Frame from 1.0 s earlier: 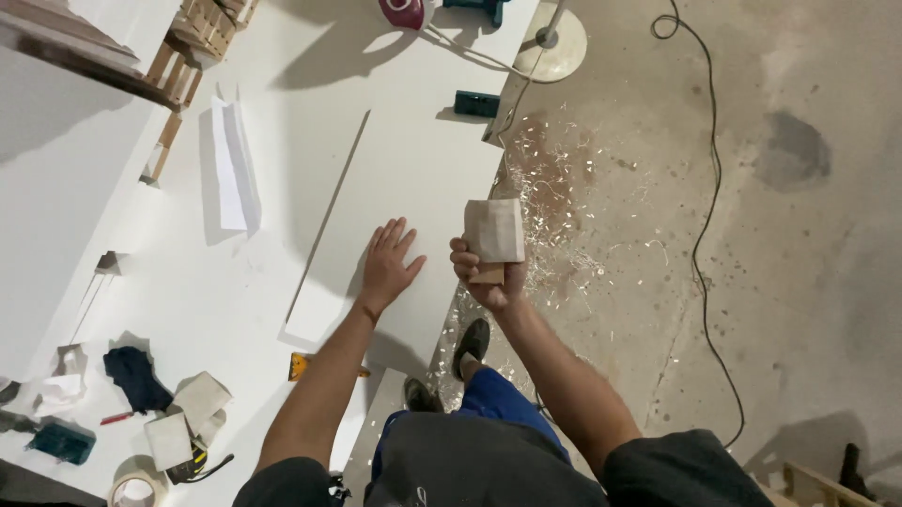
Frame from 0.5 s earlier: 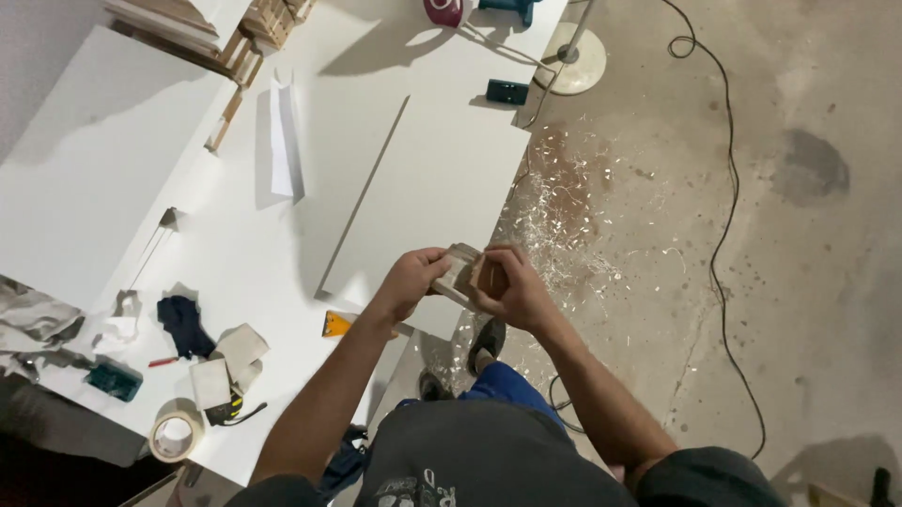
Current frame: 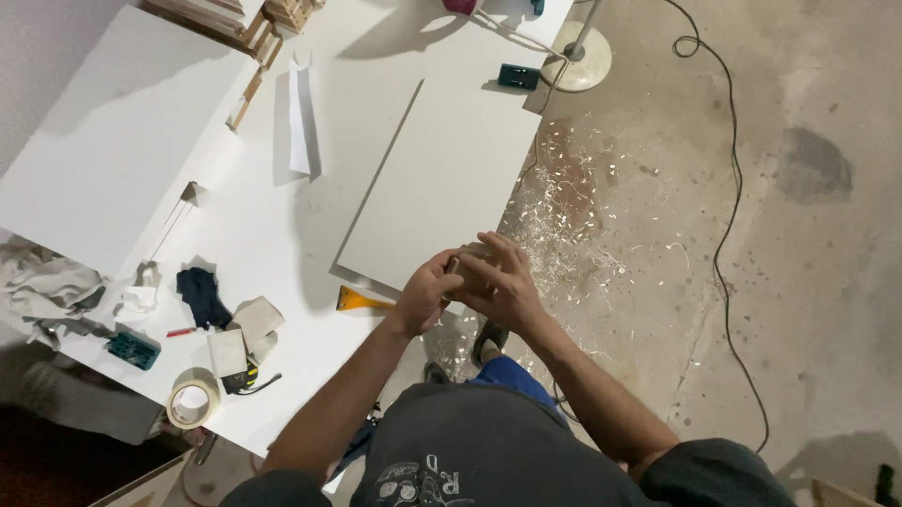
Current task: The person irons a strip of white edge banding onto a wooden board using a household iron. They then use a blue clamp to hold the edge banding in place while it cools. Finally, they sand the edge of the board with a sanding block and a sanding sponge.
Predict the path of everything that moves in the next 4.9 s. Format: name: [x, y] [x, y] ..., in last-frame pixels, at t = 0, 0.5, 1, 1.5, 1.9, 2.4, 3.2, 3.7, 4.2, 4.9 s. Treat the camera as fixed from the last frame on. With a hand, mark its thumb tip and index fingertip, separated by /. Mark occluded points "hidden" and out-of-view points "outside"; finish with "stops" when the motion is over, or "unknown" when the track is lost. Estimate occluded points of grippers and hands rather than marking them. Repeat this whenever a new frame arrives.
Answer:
wooden sanding block wrapped in sandpaper: [461, 273] [451, 300] [513, 271] [496, 297] [472, 290] [471, 288] [516, 170] [520, 163] [506, 189] [463, 305]
left hand: [466, 277]/[477, 248] [454, 289]/[465, 280] [477, 233]/[459, 214] [479, 201]/[465, 166] [477, 196]/[463, 161] [480, 196]/[464, 163] [480, 204]/[468, 165] [480, 203]/[470, 164] [480, 200]/[469, 164] [472, 190]/[468, 163]
right hand: [457, 291]/[462, 258] [450, 318]/[435, 283] [524, 254]/[517, 251] [492, 297]/[497, 285] [466, 292]/[474, 278] [467, 290]/[471, 277] [511, 167]/[513, 152] [514, 163]/[520, 149] [501, 188]/[503, 172] [461, 308]/[461, 294]

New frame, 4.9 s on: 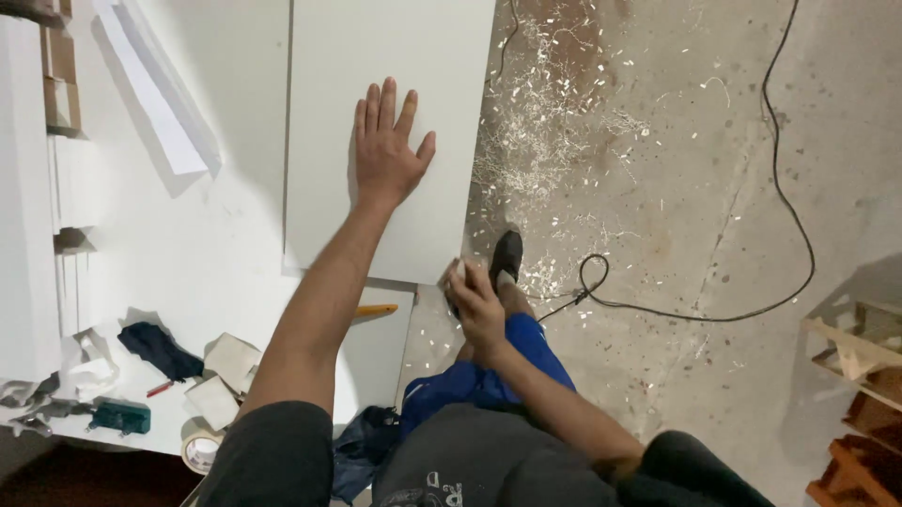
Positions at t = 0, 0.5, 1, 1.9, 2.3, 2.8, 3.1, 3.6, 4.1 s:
wooden sanding block wrapped in sandpaper: [459, 277] [461, 236] [428, 275] [369, 343] [369, 343] [369, 343] [369, 343] [369, 343] hidden
yellow scraper: [371, 310] [371, 310] [371, 310] [444, 314] [453, 271] [472, 138] [487, 57] [554, 5] [513, 189]
left hand: [430, 133]/[412, 92] [430, 135]/[413, 94] [430, 135]/[413, 95] [431, 136]/[414, 96] [431, 136]/[415, 98] [433, 135]/[418, 97] [432, 136]/[419, 95] [430, 131]/[417, 93] [501, 164]/[499, 141]
right hand: [456, 293]/[451, 278] [453, 254]/[449, 235] [359, 363]/[341, 360] [443, 316]/[439, 324] [452, 266]/[444, 268] [474, 130]/[465, 135] [489, 43]/[480, 52] outside/[549, 3] [523, 206]/[518, 184]

